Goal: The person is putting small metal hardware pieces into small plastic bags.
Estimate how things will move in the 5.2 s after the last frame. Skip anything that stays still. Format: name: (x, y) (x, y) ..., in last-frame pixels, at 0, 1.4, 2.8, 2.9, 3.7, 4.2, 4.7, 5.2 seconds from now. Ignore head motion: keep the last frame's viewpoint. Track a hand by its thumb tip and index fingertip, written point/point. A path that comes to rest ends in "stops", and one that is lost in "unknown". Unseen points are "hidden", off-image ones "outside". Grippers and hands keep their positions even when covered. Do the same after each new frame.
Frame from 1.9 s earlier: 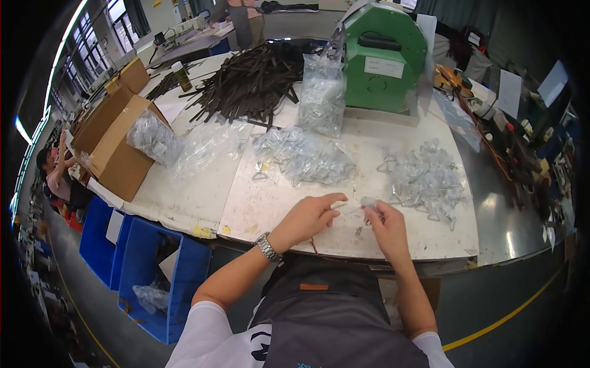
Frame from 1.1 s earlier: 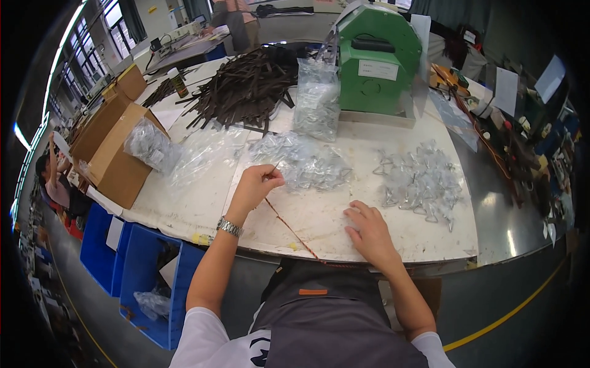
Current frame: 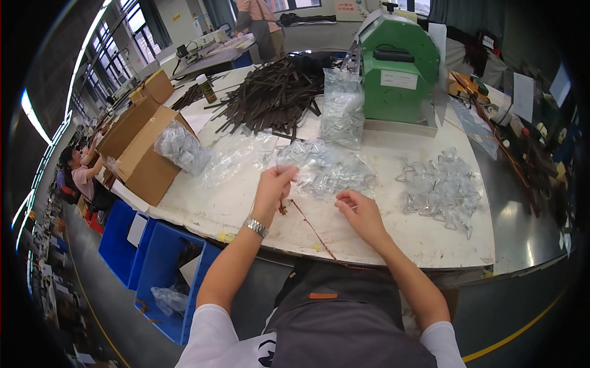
thin metal tool on a red-orange cord: (291, 204) (286, 219) (345, 240) (345, 239) (337, 241) (339, 240) (348, 256) (343, 252)
metal swivel clasp: hidden (293, 188) (366, 205) (367, 205) (356, 217) (364, 217) (366, 224) (357, 241)
small clear plastic bag: hidden (338, 192) (370, 198) (371, 199) (379, 213) (375, 215) (375, 217) (356, 235)
left hand: (296, 172)/(297, 177) (289, 190)/(287, 189) (362, 207)/(362, 196) (362, 207)/(363, 196) (357, 219)/(362, 220) (351, 215)/(358, 214) (364, 235)/(361, 245) (353, 230)/(356, 226)
right hand: (337, 205)/(338, 200) (341, 199)/(342, 194) (370, 193)/(361, 188) (370, 193)/(359, 188) (394, 197)/(374, 199) (387, 204)/(370, 202) (378, 216)/(370, 203) (371, 231)/(360, 227)

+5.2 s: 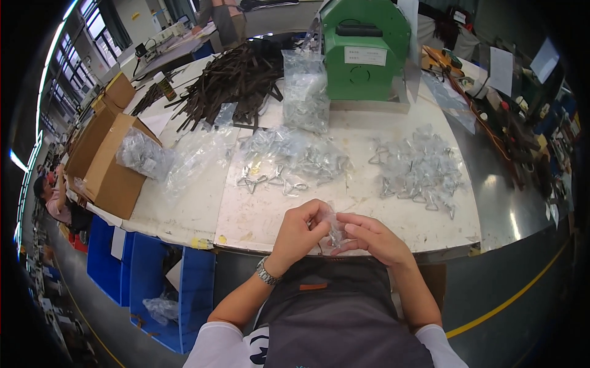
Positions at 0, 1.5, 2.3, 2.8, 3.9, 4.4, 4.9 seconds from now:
thin metal tool on a red-orange cord: (320, 247) hidden (304, 208) (308, 217) (330, 244) (322, 242) (318, 242)
metal swivel clasp: (333, 235) (332, 240) (396, 211) stops
small clear plastic bag: (332, 228) (332, 235) (393, 204) stops
metal swivel clasp: (296, 187) (296, 187) (319, 189) (340, 211) (336, 207) (338, 211) (324, 207)
small clear plastic bag: hidden hidden hidden (350, 220) (338, 205) (350, 202) (348, 211)
left hand: (328, 222)/(330, 218) (327, 238)/(341, 225) (317, 188)/(317, 180) (322, 193)/(324, 196) (340, 211)/(344, 217) (337, 218)/(341, 219) (320, 208)/(328, 211)
right hand: (346, 223)/(334, 219) (336, 236)/(333, 239) (340, 209)/(336, 198) (347, 216)/(343, 221) (348, 198)/(335, 198) (365, 192)/(345, 195) (357, 201)/(340, 204)

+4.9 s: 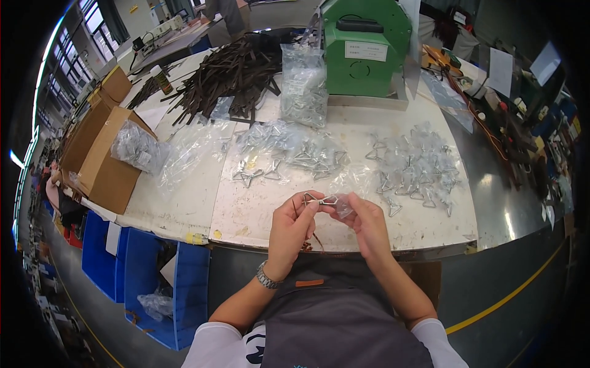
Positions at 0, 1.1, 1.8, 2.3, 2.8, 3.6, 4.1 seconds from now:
thin metal tool on a red-orange cord: (314, 237) (317, 245) hidden hidden hidden (252, 217) (270, 228)
metal swivel clasp: (321, 201) (324, 229) (329, 237) (325, 235) (331, 231) hidden hidden
small clear plastic bag: (345, 206) (324, 216) (329, 231) (326, 226) (332, 221) hidden hidden
metal swivel clasp: (253, 176) (253, 176) (253, 176) (253, 176) (253, 176) (264, 177) (276, 203)
left hand: (317, 203)/(325, 205) (327, 214)/(329, 215) (319, 238)/(334, 222) (314, 229)/(330, 213) (317, 220)/(326, 207) (253, 189)/(253, 184) (271, 201)/(270, 200)
right hand: (354, 196)/(336, 199) (326, 231)/(326, 227) (332, 237)/(331, 246) (329, 234)/(327, 241) (335, 223)/(334, 230) (326, 224)/(323, 212) (298, 187)/(289, 173)

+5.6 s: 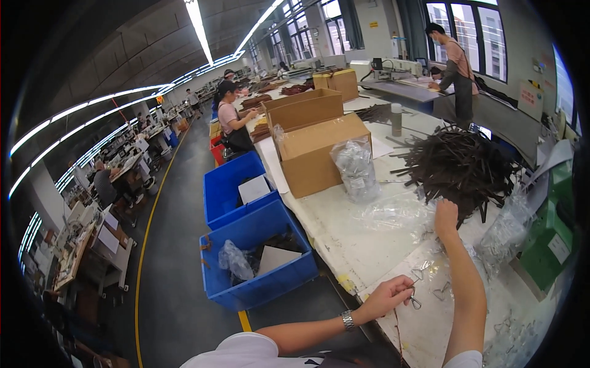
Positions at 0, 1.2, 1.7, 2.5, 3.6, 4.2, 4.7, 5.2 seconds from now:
thin metal tool on a red-orange cord: (396, 317) (426, 343) (420, 341) (423, 347) hidden (418, 332) stops
metal swivel clasp: (414, 296) (449, 350) (448, 357) (458, 353) outside outside (432, 367) hidden
small clear plastic bag: (441, 202) outside (468, 356) (471, 350) (439, 367) (450, 362) (446, 365) hidden
left hand: (410, 290)/(412, 287) (451, 340)/(450, 336) (433, 353)/(431, 354) (439, 354)/(437, 357) (424, 367)/(428, 367) (435, 324)/(444, 320) (422, 362)/(440, 357) (432, 315)/(444, 307)
right hand: (438, 209)/(438, 208) (447, 361)/(439, 363) (465, 347)/(452, 349) (455, 353)/(447, 346) outside outside (430, 367)/(431, 359) (490, 357)/(503, 345)

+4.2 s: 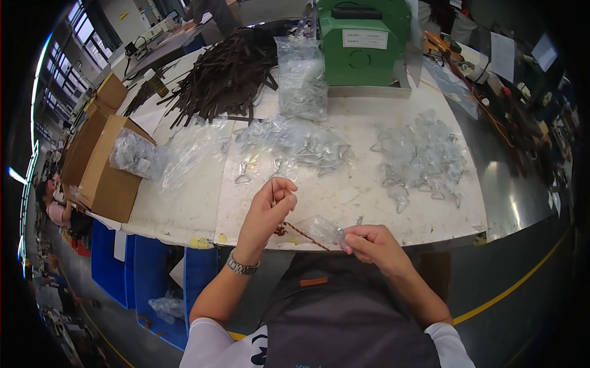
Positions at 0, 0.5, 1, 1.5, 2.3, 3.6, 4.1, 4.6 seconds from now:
thin metal tool on a red-orange cord: (288, 224) (291, 222) (294, 221) (280, 208) (326, 245) (315, 240) (308, 258) (312, 265)
metal swivel clasp: (278, 169) (278, 169) (278, 169) (293, 179) (336, 212) (342, 216) (325, 221) (333, 225)
left hand: (294, 205)/(300, 193) (328, 240)/(341, 221) (292, 198)/(294, 182) (280, 181)/(286, 174) (341, 218)/(342, 207) (339, 228)/(345, 231) (326, 221)/(334, 220) (327, 225)/(333, 227)
right hand: (348, 238)/(337, 244) (344, 237)/(337, 229) (399, 178)/(401, 158) (349, 218)/(345, 205) (342, 228)/(339, 225) (364, 200)/(343, 199) stops

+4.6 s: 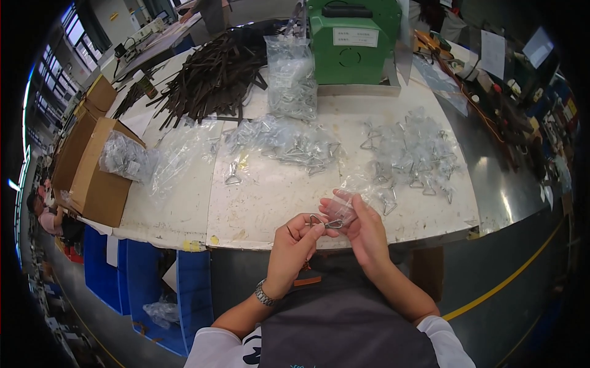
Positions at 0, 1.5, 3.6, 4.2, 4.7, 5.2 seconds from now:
thin metal tool on a red-orange cord: (306, 264) hidden hidden (275, 236) (262, 213) (306, 233)
metal swivel clasp: (325, 224) (327, 241) (328, 237) (383, 186) (385, 204) (385, 204)
small clear plastic bag: (344, 208) (326, 226) (325, 229) (378, 174) (384, 196) (384, 196)
metal swivel clasp: (233, 175) (233, 175) (233, 175) (233, 175) (253, 184) (317, 215)
left hand: (320, 223)/(325, 225) (329, 233)/(331, 229) (323, 239)/(337, 227) (277, 203)/(278, 191) (256, 187)/(260, 177) (315, 208)/(317, 200)
right hand: (358, 195)/(335, 194) (330, 238)/(317, 220) (329, 235)/(324, 241) (376, 189)/(376, 175) (334, 214)/(333, 192) (324, 223)/(315, 228)

